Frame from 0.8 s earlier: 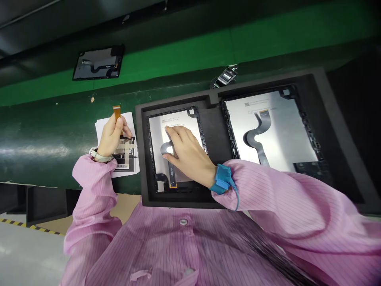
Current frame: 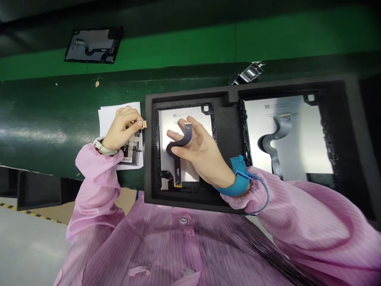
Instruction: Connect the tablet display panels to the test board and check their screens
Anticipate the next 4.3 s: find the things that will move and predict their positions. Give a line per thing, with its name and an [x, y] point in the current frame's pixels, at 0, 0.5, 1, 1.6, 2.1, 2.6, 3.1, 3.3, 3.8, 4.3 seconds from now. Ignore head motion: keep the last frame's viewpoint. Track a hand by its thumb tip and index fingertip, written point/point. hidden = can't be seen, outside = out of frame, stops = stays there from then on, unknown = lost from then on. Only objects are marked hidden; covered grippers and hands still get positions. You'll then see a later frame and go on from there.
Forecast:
orange test board flex cable: [141, 125] [146, 140] [149, 144] [149, 144] [150, 144] [144, 142] [144, 143] [146, 141] [134, 136] [134, 136]
left hand: [147, 120]/[141, 130] [148, 138]/[144, 146] [151, 139]/[146, 147] [150, 142]/[146, 150] [151, 142]/[145, 150] [155, 144]/[145, 150] [154, 145]/[145, 150] [154, 144]/[149, 145] [136, 164]/[140, 152] [134, 162]/[138, 151]
right hand: [173, 148]/[182, 113] [155, 150]/[159, 155] [158, 147]/[160, 154] [157, 146]/[159, 153] [157, 146]/[159, 153] [156, 147]/[160, 154] [153, 148]/[157, 154] [156, 147]/[156, 141] [217, 170]/[220, 149] [215, 172]/[216, 149]

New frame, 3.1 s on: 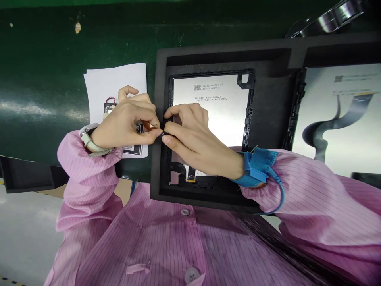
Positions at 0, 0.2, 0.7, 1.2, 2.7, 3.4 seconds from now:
tablet display panel with black ribbon cable: [209, 129] [209, 129] [209, 129] [209, 129] [131, 144] [193, 121]
orange test board flex cable: [148, 126] [150, 123] [133, 116] [133, 116] hidden hidden
left hand: [163, 130]/[150, 135] [164, 128]/[155, 130] [135, 151]/[141, 137] [134, 151]/[138, 136] [67, 145]/[67, 126] [137, 149]/[152, 119]
right hand: [162, 135]/[164, 141] [170, 136]/[166, 124] [247, 165]/[249, 136] [241, 166]/[245, 137] [194, 207]/[186, 128] unknown

